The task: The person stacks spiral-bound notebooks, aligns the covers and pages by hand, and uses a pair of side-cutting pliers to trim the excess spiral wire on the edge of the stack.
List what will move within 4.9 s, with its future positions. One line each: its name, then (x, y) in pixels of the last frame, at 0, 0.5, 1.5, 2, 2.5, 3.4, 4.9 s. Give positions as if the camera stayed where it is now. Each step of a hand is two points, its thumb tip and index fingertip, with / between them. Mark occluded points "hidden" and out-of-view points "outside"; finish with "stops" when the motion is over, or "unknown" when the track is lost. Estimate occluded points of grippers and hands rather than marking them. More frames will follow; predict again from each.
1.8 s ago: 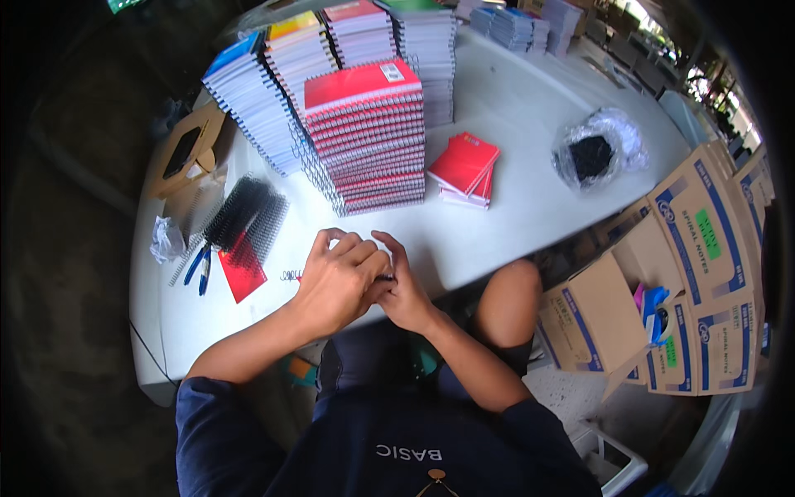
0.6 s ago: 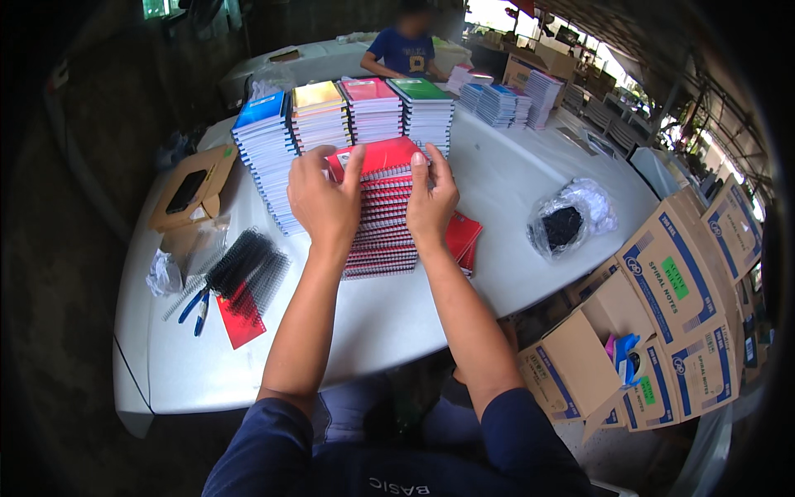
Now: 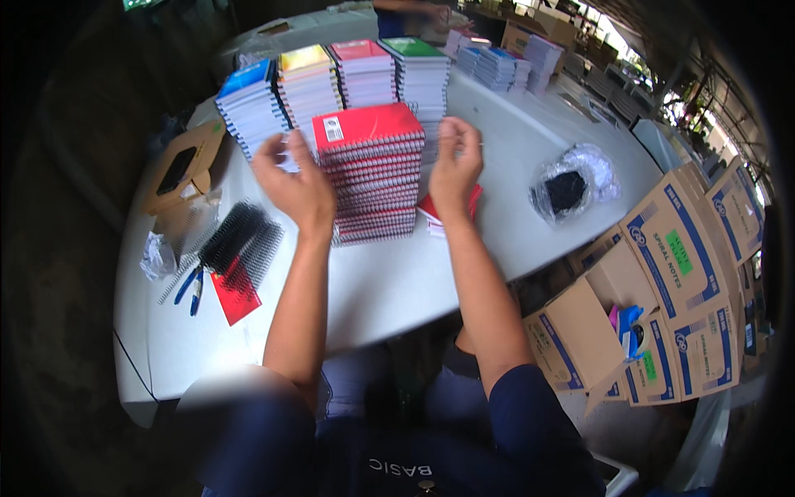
red notebook: (432, 206) (474, 210) (348, 273) (367, 279) (369, 273) (365, 276) (340, 334)
black spiral wire coil: hidden hidden hidden hidden (318, 263) (310, 262) (313, 322)
left hand: (295, 132)/(282, 139) (418, 264)/(418, 261) (298, 270)/(297, 250) (257, 248)/(245, 248) (311, 265)/(313, 280) (316, 259)/(313, 254) (339, 332)/(270, 275)
right hand: (432, 128)/(443, 127) (484, 231)/(479, 221) (367, 275)/(356, 259) (375, 283)/(366, 269) (379, 275)/(371, 258) (375, 279)/(366, 264) (343, 329)/(331, 314)

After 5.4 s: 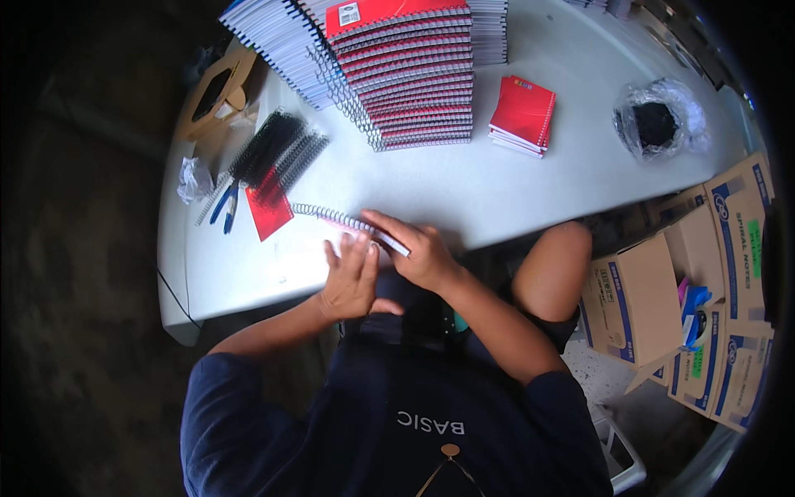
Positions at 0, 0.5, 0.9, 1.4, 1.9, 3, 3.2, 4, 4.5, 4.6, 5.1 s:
red notebook: (379, 239) (398, 246) (391, 232) (390, 230) outside outside stops
red notebook: (523, 112) (523, 112) (523, 112) (523, 112) (523, 112) (545, 113) (437, 171) (413, 192) stops
black spiral wire coil: (338, 217) (331, 208) (383, 223) (295, 232) hidden hidden hidden hidden hidden hidden hidden
left hand: (395, 296)/(345, 224) (413, 301)/(383, 225) (396, 241)/(403, 218) (397, 238)/(390, 222) outside (472, 180)/(465, 150) (405, 168)/(401, 152) (301, 146)/(288, 144) (346, 173)/(346, 189) (347, 171)/(347, 193) (361, 189)/(360, 162)
right hand: (379, 238)/(366, 213) (379, 245)/(381, 192) (380, 234)/(389, 180) (378, 236)/(382, 183) outside (562, 122)/(559, 121) (463, 163)/(463, 152) (423, 193)/(412, 176) (425, 187)/(415, 166) (425, 186)/(414, 167) (425, 194)/(414, 174)

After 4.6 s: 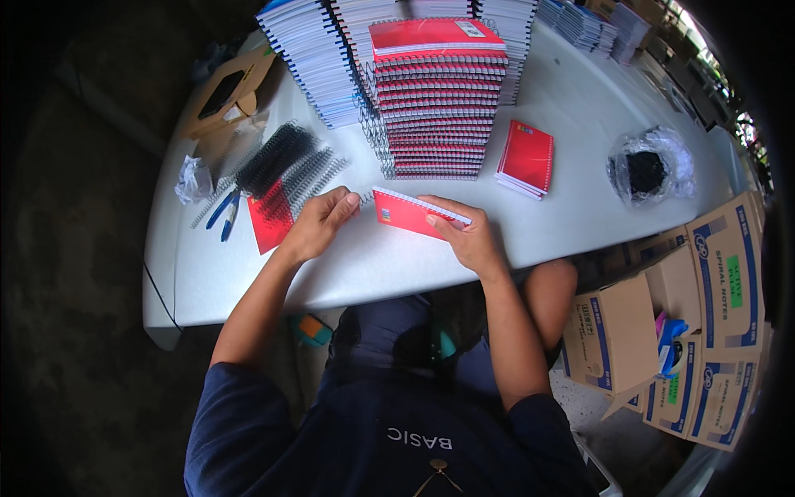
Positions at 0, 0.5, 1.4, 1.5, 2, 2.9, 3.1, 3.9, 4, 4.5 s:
red notebook: (417, 214) (418, 218) (380, 261) (380, 272) (387, 267) (391, 254) (395, 253) (441, 24) (434, 34) (437, 33)
black spiral wire coil: (364, 198) (360, 197) (331, 238) (340, 253) (356, 245) (392, 251) (400, 248) (447, 42) (441, 57) (437, 54)
left hand: (356, 195)/(351, 217) (369, 214)/(370, 188) (378, 308)/(328, 238) (364, 267)/(295, 203) (402, 327)/(375, 250) (401, 266)/(408, 243) (411, 262)/(414, 241) (409, 55)/(397, 27) (399, 46)/(373, 24) (389, 27)/(360, 43)
right hand: (430, 218)/(421, 198) (429, 226)/(420, 205) (385, 264)/(373, 245) (385, 271)/(370, 253) (386, 268)/(379, 244) (386, 254)/(399, 225) (385, 254)/(400, 224) (524, 41)/(506, 26) (531, 39)/(515, 25) (493, 30)/(496, 29)

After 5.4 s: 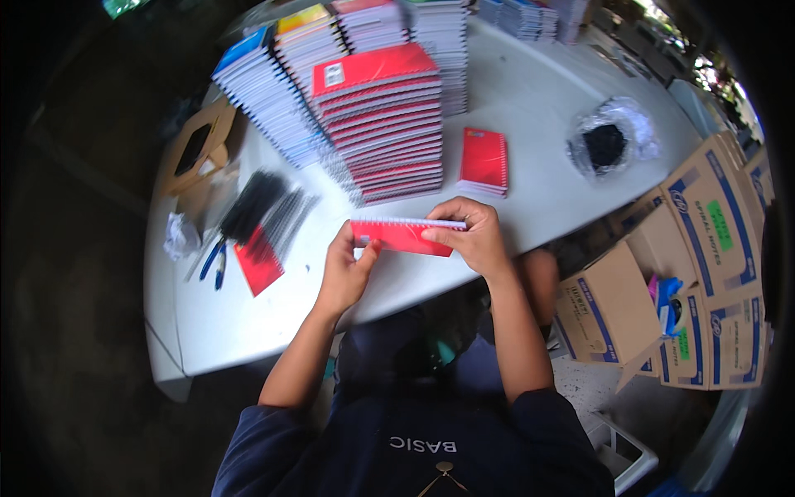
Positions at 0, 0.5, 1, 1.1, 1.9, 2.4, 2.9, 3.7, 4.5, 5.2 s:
red notebook: (404, 236) (392, 246) (395, 240) (394, 240) (393, 245) (378, 271) (373, 292) (382, 271) (375, 278) (378, 298)
black spiral wire coil: hidden hidden (342, 232) (342, 231) (332, 228) (321, 256) (291, 285) (335, 258) (318, 260) (344, 284)
left hand: (382, 247)/(380, 234) (292, 218)/(279, 214) (336, 233)/(335, 250) (337, 232)/(336, 249) (347, 235)/(343, 224) (369, 297)/(318, 239) (372, 325)/(319, 267) (326, 253)/(327, 265) (373, 322)/(337, 266) (390, 332)/(341, 260)
right hand: (424, 235)/(426, 227) (406, 248)/(394, 233) (408, 246)/(396, 227) (407, 246)/(396, 227) (407, 248)/(396, 232) (391, 276)/(381, 258) (381, 292)/(364, 277) (397, 272)/(387, 258) (391, 284)/(377, 263) (381, 298)/(364, 280)

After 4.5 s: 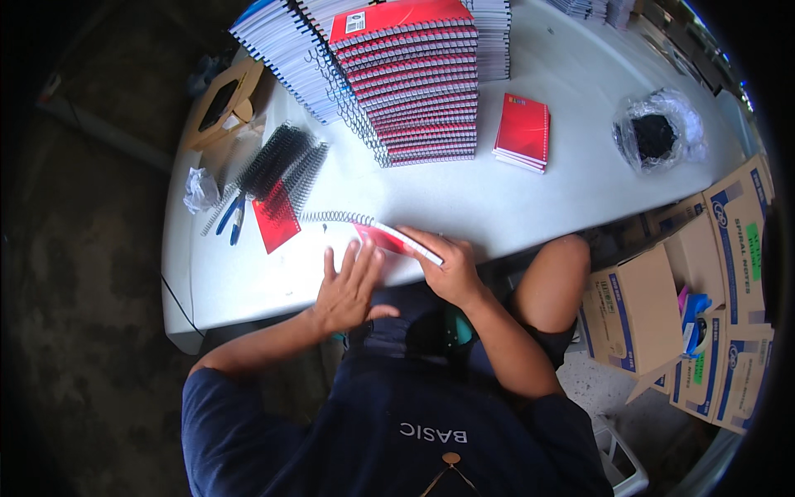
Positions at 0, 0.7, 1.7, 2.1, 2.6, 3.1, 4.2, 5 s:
red notebook: (397, 242) (399, 264) (430, 245) (419, 255) outside (394, 6) (366, 25) (366, 25)
red notebook: (523, 129) (523, 129) (523, 129) (523, 129) (523, 129) (523, 129) (417, 210) (415, 198)
black spiral wire coil: (338, 217) (362, 246) (427, 242) (329, 226) outside hidden hidden hidden
left hand: (390, 290)/(356, 226) (406, 303)/(360, 219) (430, 257)/(440, 238) (420, 248)/(424, 235) outside (357, 11)/(346, 26) (389, 220)/(384, 206) (348, 185)/(351, 201)
right hand: (414, 251)/(400, 227) (401, 264)/(384, 243) (412, 248)/(412, 236) (413, 250)/(409, 242) outside outside/(471, 2) (430, 209)/(424, 193) (430, 200)/(419, 183)

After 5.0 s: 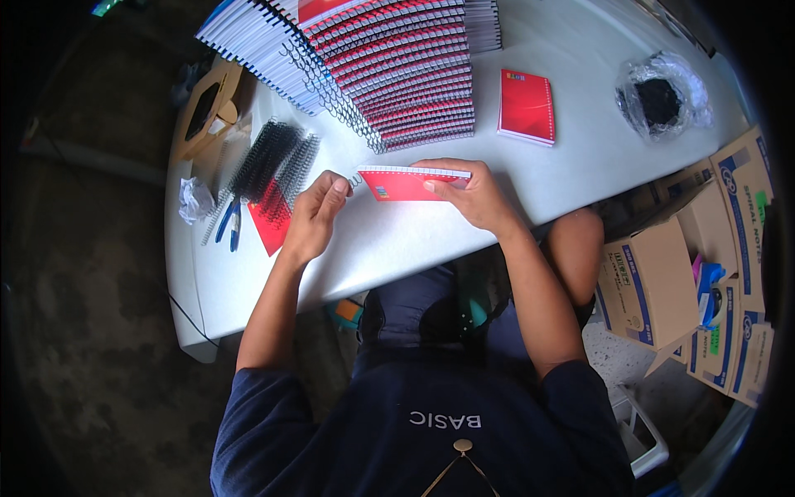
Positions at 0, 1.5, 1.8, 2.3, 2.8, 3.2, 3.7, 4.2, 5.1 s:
red notebook: (411, 184) (385, 239) (390, 253) (395, 252) (406, 255) (412, 231) (409, 227) (387, 263) outside
black spiral wire coil: (353, 181) (320, 217) (320, 236) (367, 239) (398, 252) (320, 215) (314, 220) (405, 233) outside
left hand: (339, 178)/(345, 194) (391, 292)/(330, 227) (393, 298)/(326, 230) (401, 286)/(331, 216) (434, 289)/(371, 204) (413, 241)/(419, 206) (414, 242)/(413, 222) (394, 245)/(394, 223) outside/(300, 10)
right hand: (428, 185)/(414, 168) (396, 236)/(380, 215) (399, 247)/(375, 232) (399, 255)/(374, 236) (395, 255)/(380, 225) (402, 233)/(400, 201) (390, 235)/(397, 207) (389, 246)/(395, 200) outside

